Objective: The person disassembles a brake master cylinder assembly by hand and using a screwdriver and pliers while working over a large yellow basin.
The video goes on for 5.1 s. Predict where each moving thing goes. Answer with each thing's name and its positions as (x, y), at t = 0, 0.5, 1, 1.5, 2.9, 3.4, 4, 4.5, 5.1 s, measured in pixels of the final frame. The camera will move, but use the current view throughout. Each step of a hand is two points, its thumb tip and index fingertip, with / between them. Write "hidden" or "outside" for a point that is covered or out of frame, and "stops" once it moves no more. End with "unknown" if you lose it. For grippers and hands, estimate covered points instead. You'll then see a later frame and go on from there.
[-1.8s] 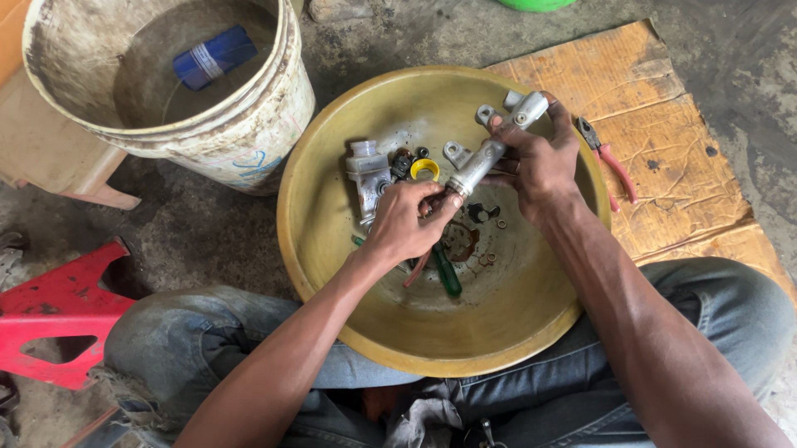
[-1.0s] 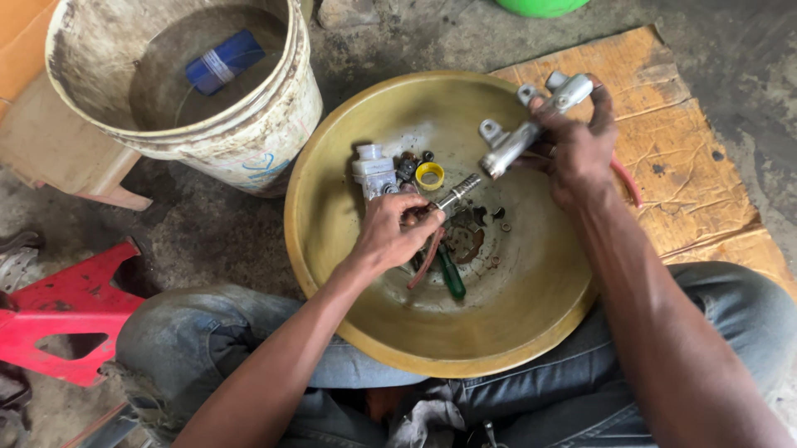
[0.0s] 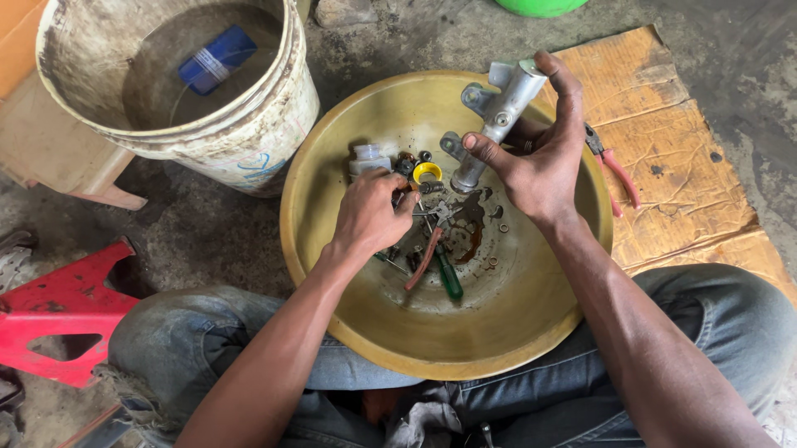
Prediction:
silver master cylinder body: (498, 124) (503, 129) (500, 142) (503, 151) (505, 148) (501, 152) (500, 157) (492, 156) (492, 155)
metal piston with spring: (421, 188) (426, 196) (458, 173) stops
grey cloth rag: (423, 417) (423, 417) (423, 417) (423, 417) (412, 69) (424, 80) (402, 79) (408, 76) (404, 70)
left hand: (414, 199)/(404, 187) (415, 192)/(411, 177) (407, 165)/(408, 178) (422, 335)/(440, 307) (403, 58)/(407, 64) (401, 75)/(397, 61) (404, 129)/(420, 110) (383, 101)/(394, 75) (384, 113)/(386, 115)
right hand: (471, 141)/(539, 64) (479, 140)/(536, 69) (488, 136)/(541, 79) (508, 128)/(531, 110) (500, 129)/(544, 103) (492, 134)/(536, 105) (487, 138)/(531, 106) (478, 144)/(528, 103) (479, 143)/(527, 101)

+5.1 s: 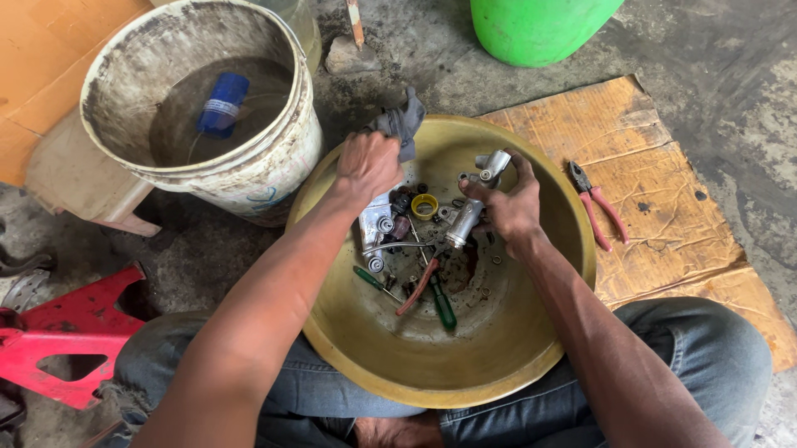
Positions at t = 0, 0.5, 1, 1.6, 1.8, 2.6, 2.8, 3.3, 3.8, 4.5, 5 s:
silver master cylinder body: (477, 198) (432, 223) (426, 187) (461, 206) (464, 209) (385, 201) (377, 204) (364, 213) (358, 217) (366, 210) (364, 213)
grey cloth rag: (398, 123) (389, 138) stops
red-handled combination pliers: (594, 202) (594, 202) (594, 202) (594, 202) (590, 202) (519, 159) (481, 163) (488, 180) (422, 234) (426, 235) (477, 180)
left hand: (381, 160)/(383, 161) (425, 192)/(427, 212) (394, 212)/(387, 205) (445, 217)/(449, 207) (439, 216)/(442, 211) (392, 175)/(390, 192) (383, 181)/(384, 190) (385, 189)/(374, 193) (386, 194)/(373, 197) (389, 185)/(376, 193) (390, 193)/(379, 206)
right hand: (464, 188)/(508, 150) (438, 207)/(446, 160) (443, 226)/(437, 203) (606, 174)/(611, 180) (602, 241)/(600, 221) (527, 168)/(549, 176) (487, 173)/(510, 171) (454, 221)/(475, 189) (426, 233)/(439, 226) (439, 244)/(443, 224) (472, 186)/(469, 181)

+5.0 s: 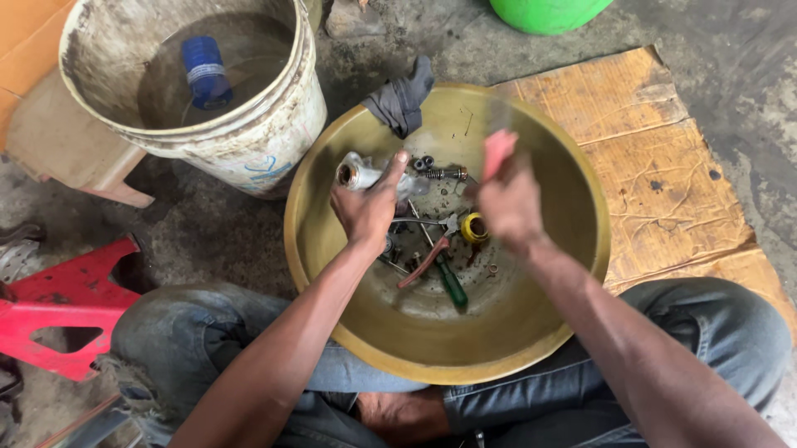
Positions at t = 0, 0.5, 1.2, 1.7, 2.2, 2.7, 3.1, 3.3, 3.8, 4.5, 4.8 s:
silver master cylinder body: (374, 178) (369, 177) (364, 171) (365, 177) (366, 182) (379, 197) (382, 189) (362, 168) (361, 176) (363, 187) (367, 168)
red-handled combination pliers: (498, 143) (524, 143) (462, 188) (440, 201) (439, 203) (439, 213) (441, 208) (446, 188) (436, 197) (437, 214) (440, 242)
left hand: (401, 157)/(389, 171) (403, 152)/(385, 158) (383, 146)/(367, 154) (386, 152)/(373, 161) (381, 157)/(372, 160) (378, 176)/(378, 182) (393, 178)/(389, 170) (374, 143)/(365, 155) (389, 152)/(364, 155) (375, 173)/(361, 171) (387, 172)/(370, 163)
right hand: (489, 151)/(484, 146) (479, 188)/(513, 159) (468, 226)/(461, 190) (467, 246)/(457, 172) (453, 241)/(456, 184) (469, 262)/(457, 191) (472, 232)/(444, 179) (473, 223)/(453, 164) (450, 242)/(451, 179) (479, 240)/(439, 193) (465, 267)/(444, 249)

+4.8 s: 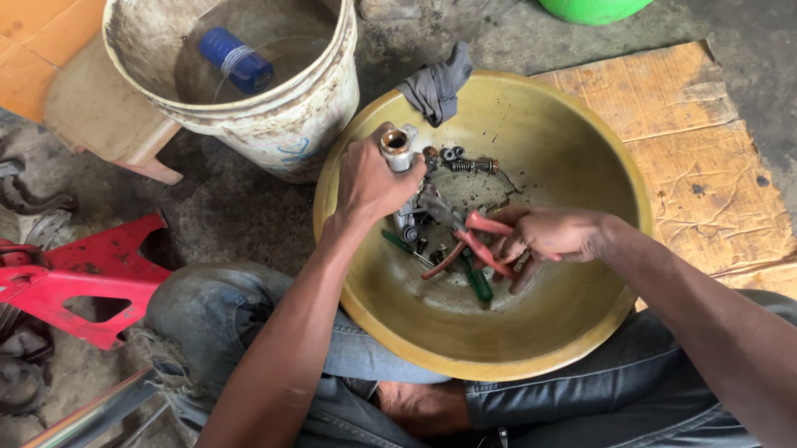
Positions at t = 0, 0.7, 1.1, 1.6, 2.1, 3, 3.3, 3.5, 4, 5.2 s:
silver master cylinder body: (398, 152) (411, 154) (404, 192) (426, 150) (432, 172) (407, 177) (413, 169) (415, 163) (420, 154) (435, 163)
red-handled combination pliers: (471, 231) (466, 218) (486, 192) (509, 163) (502, 167) (490, 199) (489, 198) (494, 175) (498, 175) (488, 142)
left hand: (419, 157)/(402, 148) (431, 156)/(408, 148) (432, 162)/(403, 178) (397, 115)/(434, 160) (411, 123)/(444, 162) (398, 120)/(405, 149) (383, 123)/(416, 148) (410, 125)/(430, 157) (435, 142)/(437, 159) (458, 158)/(450, 159)
right hand: (495, 259)/(471, 239) (490, 242)/(461, 199) (514, 234)/(485, 164) (554, 210)/(514, 133) (535, 203)/(510, 145) (532, 225)/(485, 179) (531, 223)/(486, 174) (518, 188)/(494, 146) (540, 190)/(529, 184) (472, 191)/(482, 190)

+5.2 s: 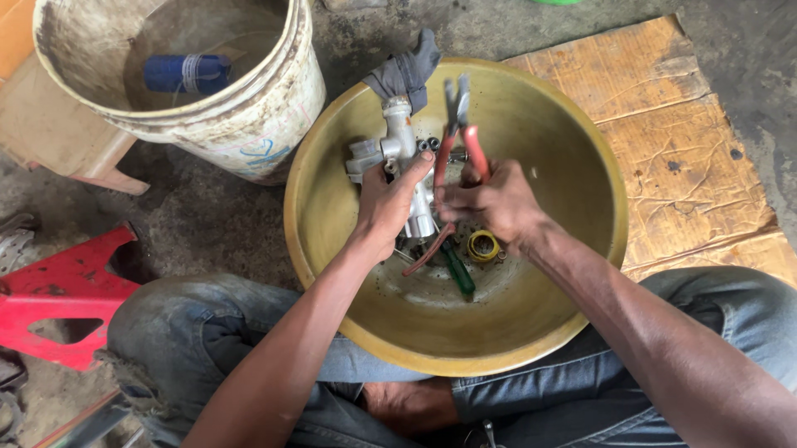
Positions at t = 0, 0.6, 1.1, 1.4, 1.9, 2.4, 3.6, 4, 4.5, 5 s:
silver master cylinder body: (406, 164) (400, 160) (407, 166) (407, 163) (394, 163) (384, 159) (452, 147) (491, 190) (473, 177) (483, 177)
red-handled combination pliers: (458, 139) (459, 139) (451, 145) (460, 137) (467, 136) (491, 136) (489, 222) stops
left hand: (428, 158)/(422, 158) (419, 151)/(413, 153) (428, 158)/(424, 159) (427, 155)/(418, 154) (409, 149)/(409, 154) (396, 142)/(405, 154) (444, 181)/(436, 184) (467, 239)/(457, 200) (467, 219)/(483, 212) (430, 168)/(487, 202)
right hand: (445, 191)/(456, 189) (442, 186)/(450, 189) (442, 189)/(451, 192) (451, 188)/(454, 189) (466, 168)/(479, 182) (498, 166)/(484, 160) (456, 191)/(451, 166) (490, 184)/(496, 155) (484, 144)/(483, 134) (471, 165)/(491, 82)

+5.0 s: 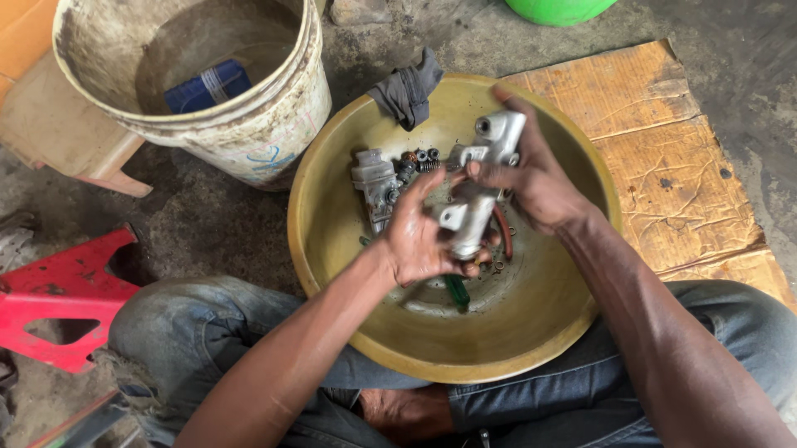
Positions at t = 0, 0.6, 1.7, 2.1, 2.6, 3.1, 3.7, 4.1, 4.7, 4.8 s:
silver master cylinder body: (486, 184) (529, 174) (511, 137) (543, 111) (564, 150) (482, 187) (589, 109) (566, 109) (523, 139) (592, 60)
circlip pliers with one red grip: (440, 234) (438, 229) (411, 204) (411, 207) (420, 213) (416, 187) (406, 201) (399, 196) (402, 186) (397, 163)
left hand: (435, 174)/(488, 208) (412, 268)/(425, 210) (375, 212)/(374, 211) (411, 211)/(376, 222) (415, 211)/(389, 213) (421, 209)/(380, 208) (412, 204)/(367, 214) (411, 201)/(371, 201) (412, 172)/(369, 181) (409, 176)/(369, 180)
right hand: (474, 173)/(494, 94) (519, 146)/(510, 146) (460, 168)/(533, 87) (492, 162)/(567, 68) (487, 167)/(581, 86) (454, 211)/(517, 133) (495, 178)/(566, 87) (490, 154)/(574, 75) (486, 158)/(548, 82) (530, 95)/(661, 21)

